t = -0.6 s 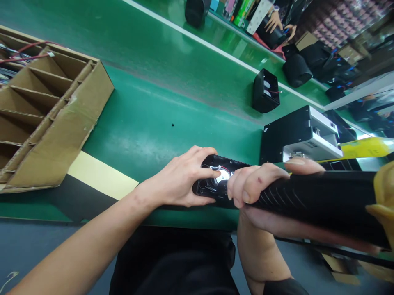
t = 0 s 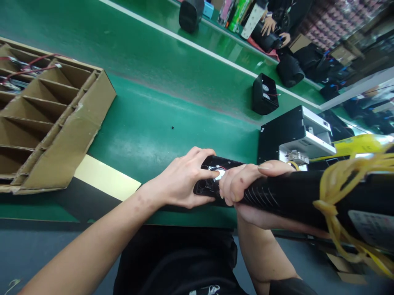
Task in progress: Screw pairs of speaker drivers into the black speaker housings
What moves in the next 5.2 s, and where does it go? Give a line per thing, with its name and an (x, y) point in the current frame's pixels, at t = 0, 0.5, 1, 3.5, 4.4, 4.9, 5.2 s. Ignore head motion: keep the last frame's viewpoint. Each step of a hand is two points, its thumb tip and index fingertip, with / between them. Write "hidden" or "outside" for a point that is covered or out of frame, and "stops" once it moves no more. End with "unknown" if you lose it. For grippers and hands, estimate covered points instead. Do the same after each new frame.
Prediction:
black speaker housing with two drivers: (227, 179) (225, 177) (211, 171) (224, 84) stops
black electric screwdriver: hidden hidden (342, 203) hidden hidden (335, 186) (335, 186)
yellow backing sheet with black foam strips: (102, 187) (102, 187) (102, 187) (87, 186) (213, 155) (213, 146) (215, 146)
left hand: (213, 197)/(221, 180) (209, 197)/(219, 177) (196, 183)/(193, 177) (30, 215)/outside (21, 81)/(0, 72) unknown

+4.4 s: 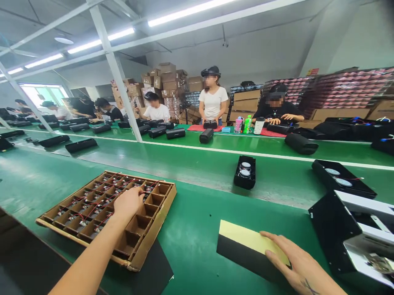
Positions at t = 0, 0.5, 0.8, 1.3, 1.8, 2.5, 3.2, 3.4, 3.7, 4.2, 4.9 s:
yellow backing sheet with black foam strips: (252, 248) (252, 236) (256, 237) (280, 250) (293, 247) (295, 240) (310, 253) (242, 222) (188, 245) (232, 227) (232, 227)
speaker driver with red wire: hidden hidden hidden (240, 282) (234, 268) stops
thin black foam strip: hidden hidden hidden hidden hidden hidden (329, 260) (350, 277) outside (292, 278) (299, 284)
right hand: (265, 247)/(259, 236) (273, 241)/(262, 230) (237, 250)/(230, 233) (252, 247)/(249, 235) (255, 236)/(252, 231) (269, 245)/(265, 245) (363, 268)/(367, 270) unknown

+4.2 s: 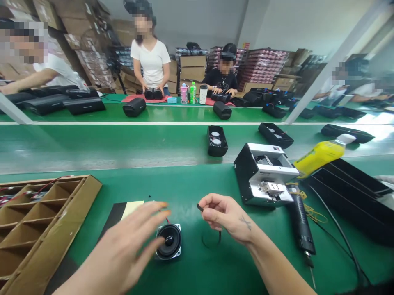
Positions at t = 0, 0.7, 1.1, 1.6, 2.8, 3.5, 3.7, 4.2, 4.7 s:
speaker driver with red wire: (168, 242) (170, 240) (185, 237) (185, 237) (186, 235) (190, 221) (182, 223) (58, 271) outside
thin black foam strip: (211, 232) (216, 232) (205, 219) (197, 222) (196, 220) (214, 220) (198, 227) (80, 258) (66, 287)
left hand: (156, 233)/(168, 212) (175, 239)/(170, 232) (194, 225)/(191, 231) (193, 228)/(198, 225) (189, 219)/(194, 229) (187, 207)/(194, 214) (182, 206)/(190, 212) (49, 251)/(75, 245) outside
right hand: (200, 212)/(200, 210) (201, 215)/(203, 218) (194, 219)/(197, 225) (191, 222)/(193, 228) (192, 220)/(193, 224) (167, 208)/(163, 205) (144, 209)/(145, 206) unknown

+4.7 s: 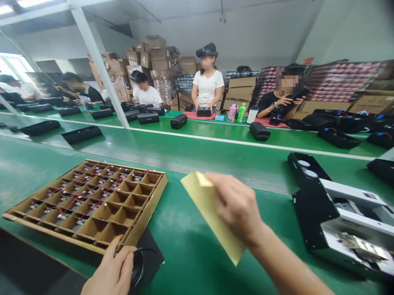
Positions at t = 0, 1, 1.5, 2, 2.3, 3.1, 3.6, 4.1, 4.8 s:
yellow backing sheet with black foam strips: (212, 215) (187, 238) (165, 231) stops
speaker driver with red wire: (131, 266) (123, 260) (129, 264) (175, 271) (200, 273) outside outside outside outside
thin black foam strip: (145, 250) (136, 238) (143, 242) (185, 256) (211, 271) outside outside outside outside
left hand: (129, 260)/(137, 258) (125, 236)/(133, 232) (128, 243)/(135, 243) (171, 264)/(183, 247) (197, 268)/(205, 254) outside outside outside outside
right hand: (218, 191)/(203, 183) (171, 251)/(164, 242) (145, 258)/(143, 241) (180, 275)/(182, 258) (217, 272)/(213, 276) outside outside outside outside

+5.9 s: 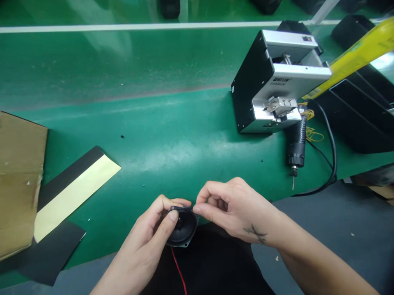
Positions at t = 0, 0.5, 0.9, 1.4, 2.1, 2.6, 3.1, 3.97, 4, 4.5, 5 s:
speaker driver with red wire: (180, 225) (178, 226) (177, 224) (178, 225) (171, 237) (179, 246) (180, 246) (182, 245) (182, 245) (180, 239) (182, 245)
thin black foam strip: (189, 209) (189, 209) (187, 208) (188, 208) (183, 210) (183, 217) (184, 216) (191, 219) (191, 219) (191, 217) (187, 219)
left hand: (180, 208)/(184, 217) (176, 208)/(181, 217) (172, 206)/(178, 213) (179, 206)/(190, 208) (172, 218)/(186, 210) (174, 226)/(186, 217) (176, 223)/(190, 226) (180, 219)/(187, 236) (180, 219)/(186, 236) (175, 222)/(185, 216) (173, 228)/(185, 218)
right hand: (193, 209)/(203, 214) (194, 207)/(202, 214) (192, 207)/(197, 209) (193, 207)/(201, 215) (188, 208)/(191, 206) (187, 207)/(198, 212) (189, 209)/(194, 217) (197, 216)/(204, 222) (196, 216)/(204, 222) (197, 215)/(206, 219) (194, 215)/(203, 222)

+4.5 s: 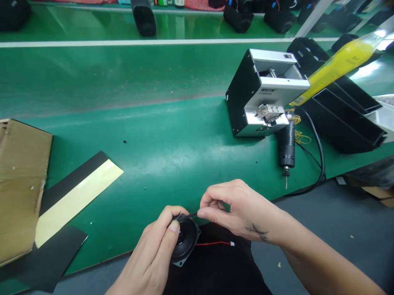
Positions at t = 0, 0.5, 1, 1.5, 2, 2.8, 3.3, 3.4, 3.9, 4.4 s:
speaker driver with red wire: (182, 238) (184, 244) (183, 244) (182, 240) (179, 239) (167, 218) (178, 226) (179, 227) (180, 228) (180, 225)
thin black foam strip: (192, 216) (188, 218) (189, 220) (189, 219) (190, 211) (172, 199) (181, 204) stops
left hand: (177, 220)/(186, 216) (175, 227)/(186, 218) (183, 220)/(192, 229) (183, 218)/(192, 226) (178, 214)/(186, 222) (165, 205)/(176, 196) (173, 215)/(183, 201) (171, 216)/(181, 201) (172, 211)/(183, 205) (174, 207)/(182, 214)
right hand: (198, 213)/(206, 218) (195, 213)/(203, 220) (196, 214)/(202, 221) (196, 216)/(205, 223) (202, 206)/(198, 196) (175, 196)/(181, 200) (192, 194)/(198, 200) (192, 194)/(197, 200) (192, 195)/(196, 201) (191, 197)/(194, 204)

